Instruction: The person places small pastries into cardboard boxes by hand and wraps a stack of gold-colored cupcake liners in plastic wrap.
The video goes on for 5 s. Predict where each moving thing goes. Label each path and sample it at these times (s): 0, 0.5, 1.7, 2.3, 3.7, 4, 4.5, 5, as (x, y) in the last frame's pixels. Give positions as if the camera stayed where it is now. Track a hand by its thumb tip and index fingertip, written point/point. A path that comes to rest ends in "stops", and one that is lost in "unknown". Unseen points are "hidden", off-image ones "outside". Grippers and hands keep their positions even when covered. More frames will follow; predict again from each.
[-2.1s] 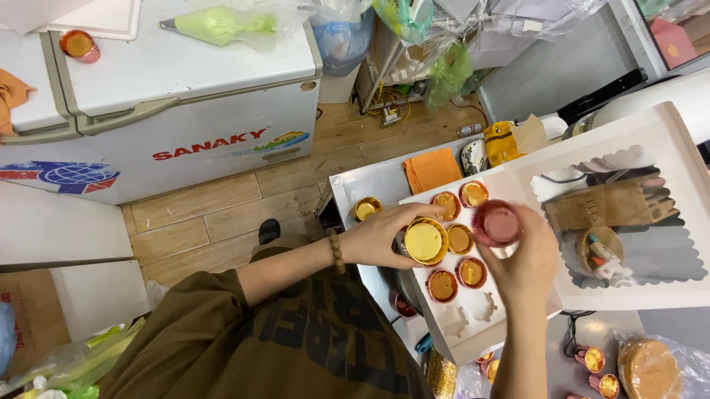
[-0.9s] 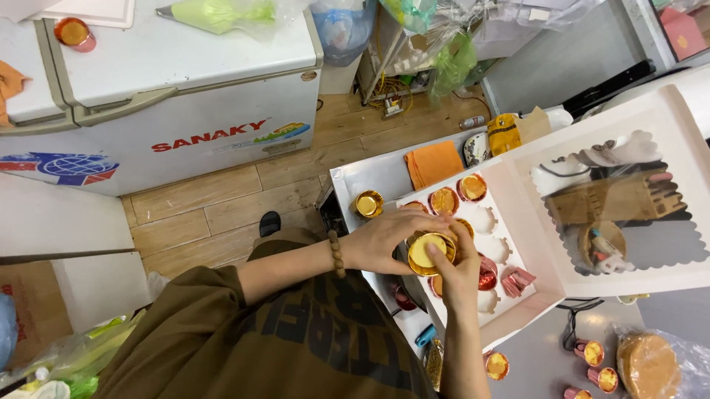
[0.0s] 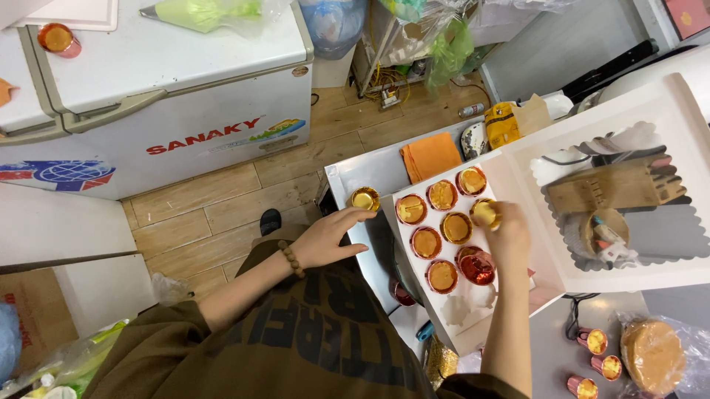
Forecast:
red foil cupcake liner: (426, 242) (426, 242) (368, 278) (363, 249) (451, 218) (417, 261) (389, 272) (381, 279)
gold foil cupcake liner: (364, 201) (364, 201) (362, 210) (367, 206) (375, 218) (370, 225) (390, 234) (383, 242)
small round sponge cake: (426, 242) (426, 242) (367, 277) (362, 249) (379, 216) (375, 221) (397, 231) (388, 241)
left hand: (364, 251)/(374, 216) (377, 251)/(387, 224) (360, 203)/(361, 195) (364, 193)/(362, 187) (387, 212)/(394, 202) (394, 230)/(396, 200) (399, 246)/(400, 211) (391, 234)/(394, 225)
right hand: (478, 219)/(491, 208) (445, 232)/(453, 231) (388, 258)/(362, 251) (388, 237)/(361, 228) (471, 224)/(484, 197) (444, 237)/(428, 221) (417, 252)/(411, 215) (402, 256)/(411, 210)

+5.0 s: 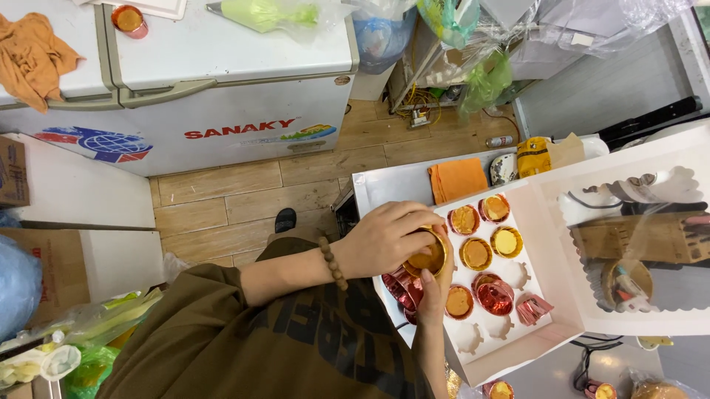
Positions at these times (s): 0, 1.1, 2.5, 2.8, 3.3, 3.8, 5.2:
red foil cupcake liner: (496, 296) hidden (499, 289) (562, 324) (558, 312) (541, 373) (550, 372)
crumpled pink foil liner: (532, 308) (532, 308) (532, 308) (532, 308) (546, 298) hidden hidden
gold foil cupcake liner: (426, 254) (467, 270) (453, 259) stops
red foil cupcake liner: hidden hidden hidden (487, 282) (487, 282) (487, 282) (513, 284)
gold foil cupcake liner: hidden (414, 214) (414, 214) (414, 214) (414, 214) (403, 211) (448, 259)
small round sponge cake: (426, 254) (467, 270) (453, 259) stops
small round sponge cake: hidden hidden hidden (487, 282) (487, 282) (487, 282) (514, 284)
left hand: (422, 248)/(427, 239) (400, 251)/(411, 246) (393, 233)/(398, 211) (382, 231)/(387, 210) (379, 236)/(386, 214) (384, 224)/(387, 221) (422, 276)/(434, 247)
right hand: (427, 271)/(439, 226) (471, 272)/(477, 270) (510, 300)/(524, 293) (578, 319)/(575, 313) (574, 316)/(576, 309) (543, 381)/(540, 391) (532, 294)/(531, 295)

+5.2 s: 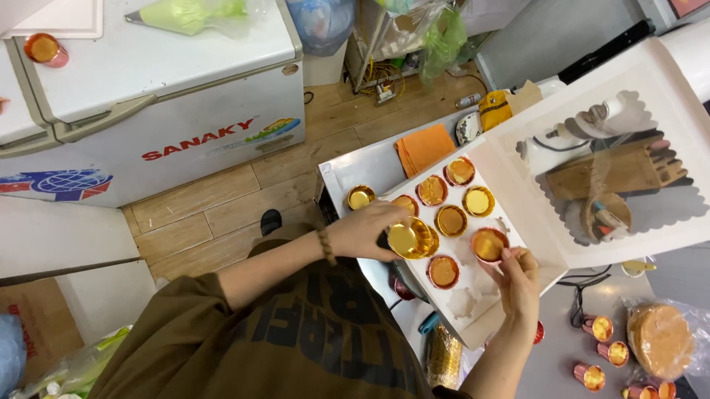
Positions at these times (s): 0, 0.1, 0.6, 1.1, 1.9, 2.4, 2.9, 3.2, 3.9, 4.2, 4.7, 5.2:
red foil cupcake liner: (489, 245) (482, 234) (484, 233) (482, 245) (468, 248) (468, 248) (468, 248) (472, 243) (577, 314) (538, 319) (527, 316) (527, 316)
gold foil cupcake liner: (412, 238) (416, 239) (435, 228) (424, 236) (422, 235) (460, 233) (494, 226) stops
gold foil cupcake liner: (361, 198) (361, 198) (361, 198) (361, 198) (361, 198) (361, 198) (361, 198) (361, 198) (361, 198) (358, 190) (353, 190) (340, 171)
small round sponge cake: (489, 245) (482, 234) (433, 228) (422, 236) (421, 236) (460, 234) (494, 226) stops
left hand: (396, 258)/(403, 226) (408, 263)/(423, 211) (429, 254)/(450, 196) (412, 256)/(435, 209) (410, 259)/(438, 205) (405, 269)/(427, 211) (387, 248)/(400, 197) (381, 235)/(390, 187) (348, 208)/(348, 182) (355, 181)/(358, 168) (350, 177)/(349, 176) (338, 160)/(352, 156)
right hand: (508, 251)/(508, 252) (498, 247)/(507, 242) (474, 255)/(489, 254) (482, 244)/(501, 236) (411, 262)/(416, 245) (477, 228)/(471, 222) (504, 231)/(519, 231) (481, 255)/(489, 261) (582, 327)/(577, 336) (551, 327)/(535, 340) (547, 275)/(548, 278) (456, 267)/(460, 273)

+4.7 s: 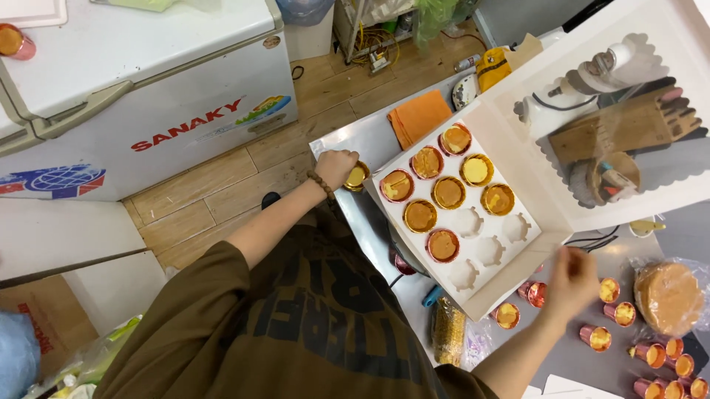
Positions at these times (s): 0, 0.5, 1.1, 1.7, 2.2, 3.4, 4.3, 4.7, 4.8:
red foil cupcake liner: (442, 245) (449, 248) (484, 222) (440, 236) (510, 238) (445, 245) (445, 245) (523, 261) (585, 293)
gold foil cupcake liner: (354, 175) (337, 157) (416, 235) (418, 241) (427, 241) (411, 237) (411, 212) (415, 217) (414, 220)
small round sponge cake: (442, 245) (449, 248) (484, 222) (454, 230) (426, 238) (412, 233) (412, 212) (413, 217) (412, 220)
left hand: (351, 161)/(350, 161) (336, 145)/(350, 140) (408, 209)/(428, 219) (426, 207)/(444, 225) (432, 221)/(445, 223) (418, 217)/(436, 214) (417, 207)/(426, 196) (418, 217)/(424, 203) (415, 209)/(420, 200)
right hand: (558, 251)/(560, 254) (464, 248)/(468, 253) (495, 237)/(506, 230) (446, 253)/(454, 249) (487, 261)/(530, 263) (419, 242)/(427, 219) (440, 254)/(463, 230) (528, 260)/(530, 251) (577, 291)/(588, 287)

